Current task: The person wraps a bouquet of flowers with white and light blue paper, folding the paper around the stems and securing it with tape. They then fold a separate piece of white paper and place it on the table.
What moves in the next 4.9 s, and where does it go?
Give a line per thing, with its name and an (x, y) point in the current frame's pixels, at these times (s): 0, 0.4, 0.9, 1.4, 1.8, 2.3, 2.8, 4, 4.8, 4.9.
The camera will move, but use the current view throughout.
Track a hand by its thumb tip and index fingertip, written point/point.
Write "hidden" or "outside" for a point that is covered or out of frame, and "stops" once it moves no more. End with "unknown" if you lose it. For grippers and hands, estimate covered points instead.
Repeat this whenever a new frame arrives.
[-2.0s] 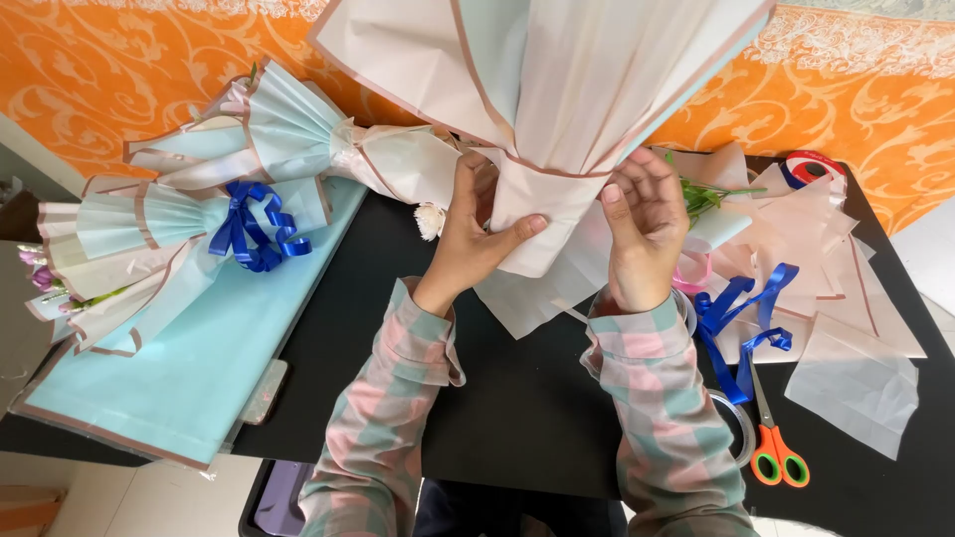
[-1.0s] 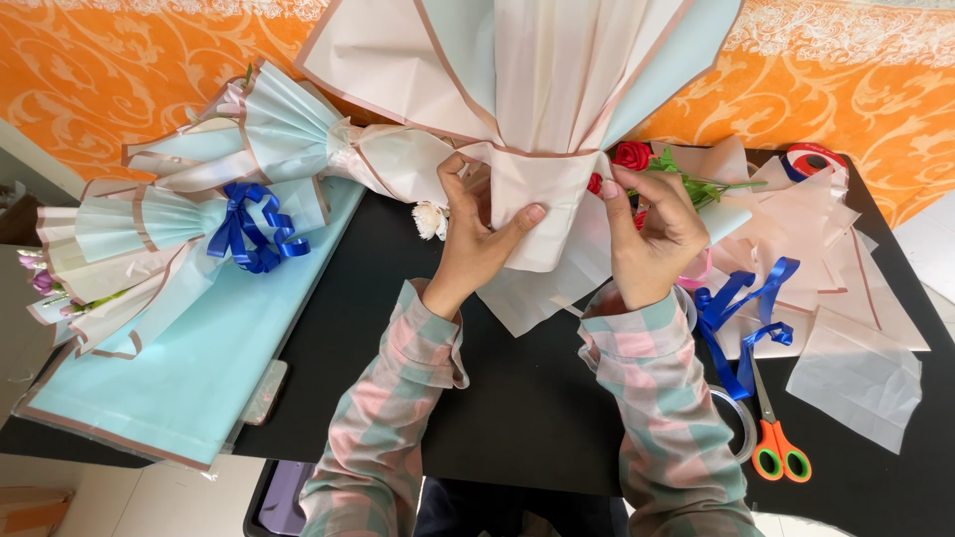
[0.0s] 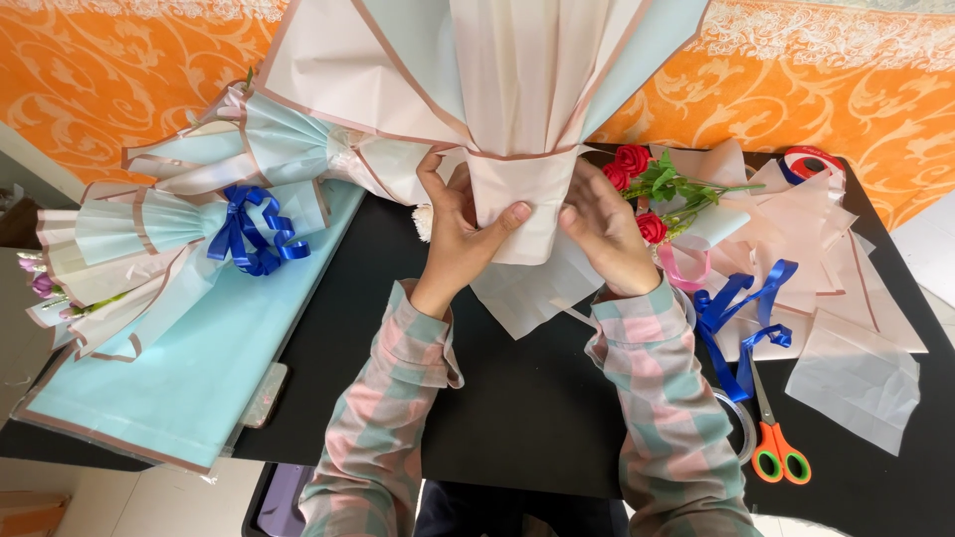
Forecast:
pink and light blue paper bouquet wrap: (519, 90) (540, 113) (564, 123) (565, 120) (562, 110) (562, 122) (553, 110) (562, 138) (591, 113) (592, 112)
left hand: (524, 207)/(455, 148) (525, 230)/(476, 137) (535, 239)/(487, 132) (539, 231)/(471, 134) (536, 221)/(471, 136) (530, 232)/(472, 135) (528, 224)/(470, 138) (318, 138)/(364, 155) (465, 178)/(470, 157) (506, 224)/(484, 142)
right hand: (560, 206)/(561, 152) (660, 178)/(623, 139) (672, 176)/(652, 157) (666, 177)/(659, 165) (679, 160)/(669, 151) (733, 157)/(691, 132) (761, 165)/(657, 122) (558, 258)/(555, 195) (563, 248)/(560, 199) (564, 246)/(560, 190)

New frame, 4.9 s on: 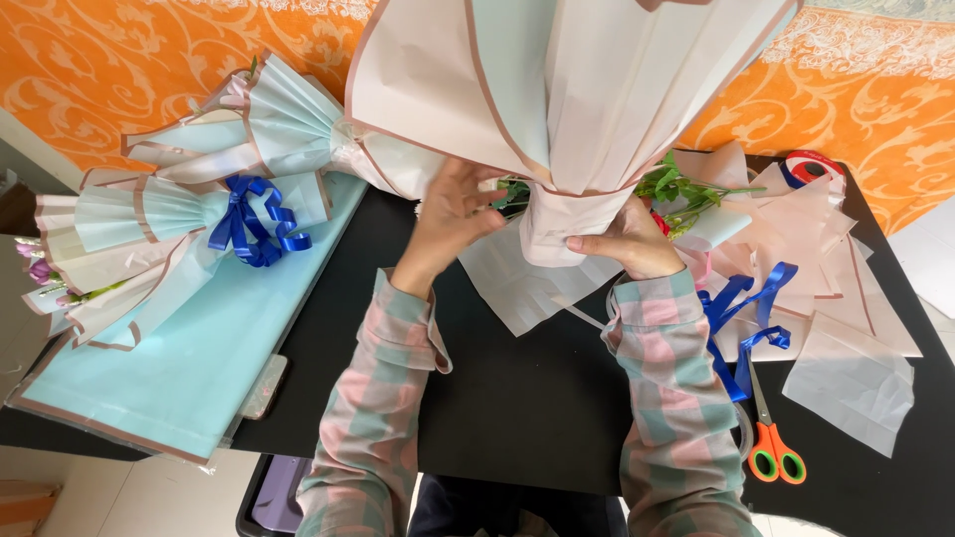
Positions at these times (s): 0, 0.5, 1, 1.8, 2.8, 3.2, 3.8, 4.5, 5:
pink and light blue paper bouquet wrap: (597, 112) (551, 119) (558, 116) (548, 126) (513, 133) (449, 144) (412, 177) (401, 168) (417, 178)
left hand: (510, 221)/(489, 139) (531, 235)/(517, 166) (524, 240)/(503, 159) (521, 229)/(505, 164) (521, 248)/(513, 180) (466, 256)/(447, 183) (419, 269)/(403, 226) (426, 277)/(399, 222) (429, 273)/(400, 222)
right hand: (566, 245)/(563, 189) (541, 237)/(554, 166) (538, 227)/(553, 166) (535, 226)/(553, 174) (529, 226)/(545, 167) (474, 253)/(480, 195) (426, 270)/(442, 215) stops

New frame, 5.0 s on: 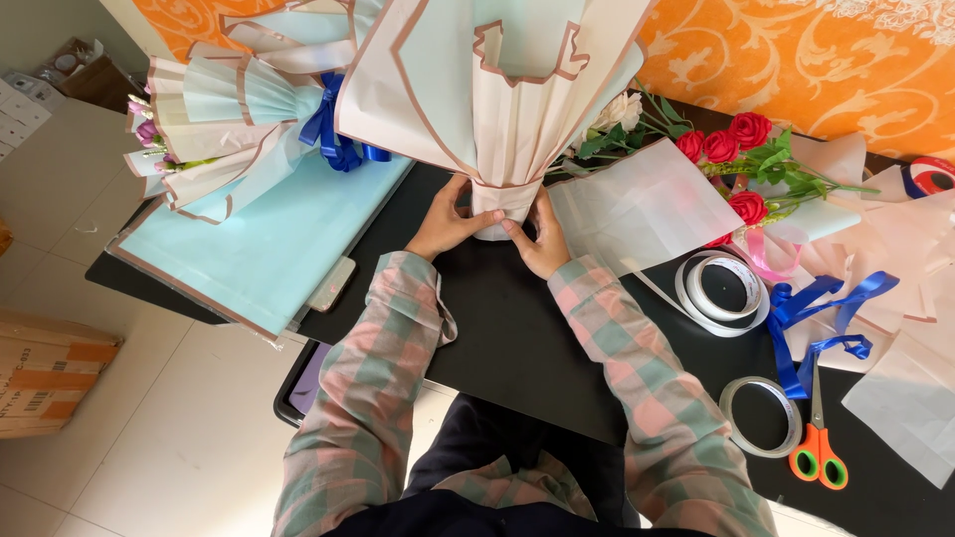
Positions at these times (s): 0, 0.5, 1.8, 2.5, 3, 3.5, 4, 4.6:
pink and light blue paper bouquet wrap: (513, 116) (509, 114) (505, 108) (488, 115) (498, 120) (512, 130) (500, 132) (500, 155)
left hand: (505, 221)/(484, 161) (503, 221)/(486, 167) (498, 222)/(476, 170) (508, 238)/(478, 170) (507, 229)/(498, 179) (487, 205)/(487, 171) (475, 187)/(484, 169) (467, 189)/(480, 173)
right hand: (502, 219)/(531, 169) (495, 225)/(529, 172) (492, 231)/(519, 183) (479, 248)/(514, 188) (483, 246)/(524, 193) (488, 250)/(518, 205) (479, 256)/(527, 207) (479, 261)/(532, 201)

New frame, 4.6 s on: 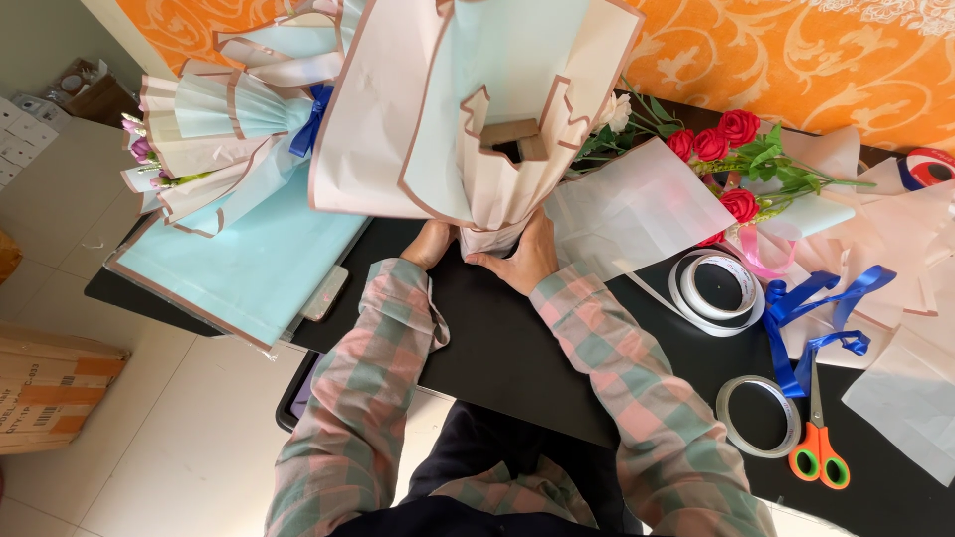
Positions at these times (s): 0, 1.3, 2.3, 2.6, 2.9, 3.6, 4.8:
pink and light blue paper bouquet wrap: (492, 157) (492, 159) (502, 127) (509, 128) (509, 127) (495, 127) (411, 154)
left hand: (461, 191)/(473, 176) (461, 193)/(480, 182) (473, 167)/(492, 159) (474, 169)/(494, 163) (471, 170)/(492, 165) (478, 169)/(500, 169) (430, 169)/(456, 177)
right hand: (474, 262)/(525, 201) (473, 259)/(521, 196) (480, 248)/(530, 195) (481, 249)/(532, 194) (481, 248)/(531, 194) (487, 240)/(537, 184) (478, 255)/(503, 199)

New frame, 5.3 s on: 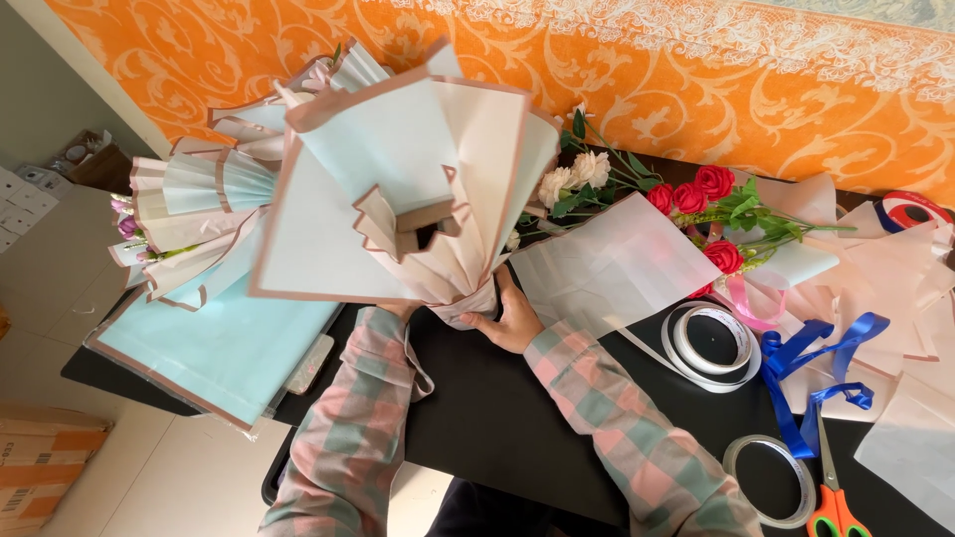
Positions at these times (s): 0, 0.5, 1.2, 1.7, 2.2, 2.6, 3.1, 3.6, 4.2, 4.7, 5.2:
pink and light blue paper bouquet wrap: (418, 224) (513, 177) (544, 157) (531, 151) (516, 144) (525, 153) (529, 151) (522, 150) (519, 151) (515, 153) (514, 157)
left hand: (421, 243)/(447, 252) (455, 236)/(480, 249) (487, 246)/(489, 217) (501, 262)/(490, 220) (503, 271)/(488, 229) (504, 268)/(485, 226) stops
right hand: (462, 314)/(477, 262) (487, 279)/(528, 232) (496, 264)/(527, 231) (498, 258)/(531, 227) (510, 256)/(534, 226) stops

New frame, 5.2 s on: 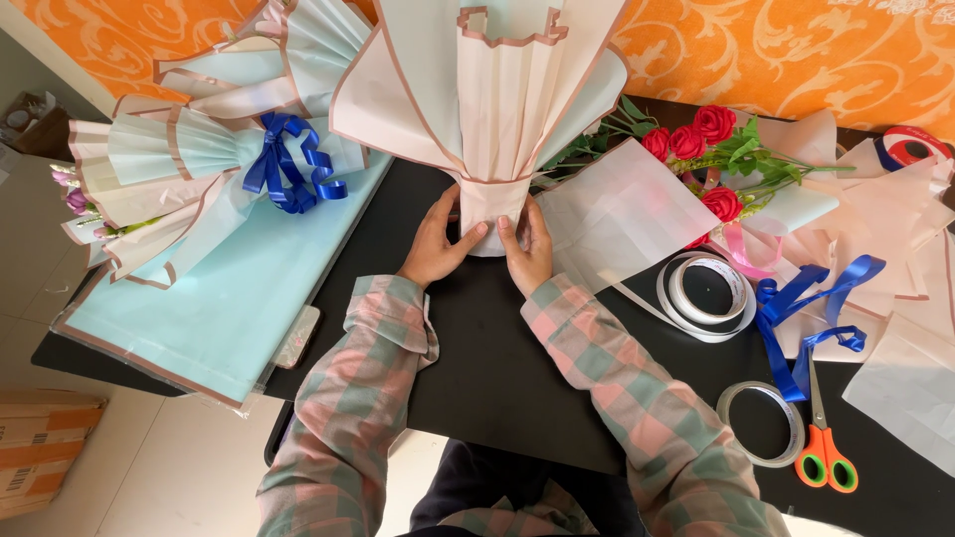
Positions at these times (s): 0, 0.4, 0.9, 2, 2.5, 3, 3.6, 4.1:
pink and light blue paper bouquet wrap: (500, 104) (490, 103) (490, 111) (561, 130) (524, 120) (512, 130) (626, 153) (593, 157)
translucent white paper sheet: (621, 213) (621, 213) (621, 213) (644, 222) (736, 186) (701, 210) (734, 200) (740, 241)
left hand: (490, 226)/(466, 180) (494, 225)/(470, 179) (500, 230)/(477, 183) (574, 257)/(549, 216) (508, 227)/(539, 217) (478, 228)/(531, 212) (592, 270)/(581, 228) (582, 258)/(562, 220)
right hand: (496, 215)/(519, 182) (497, 215)/(517, 182) (507, 218)/(529, 182) (693, 229)/(703, 234) (815, 240)/(816, 234) (740, 247)/(737, 236) (762, 223)/(775, 222) (699, 257)/(706, 233)

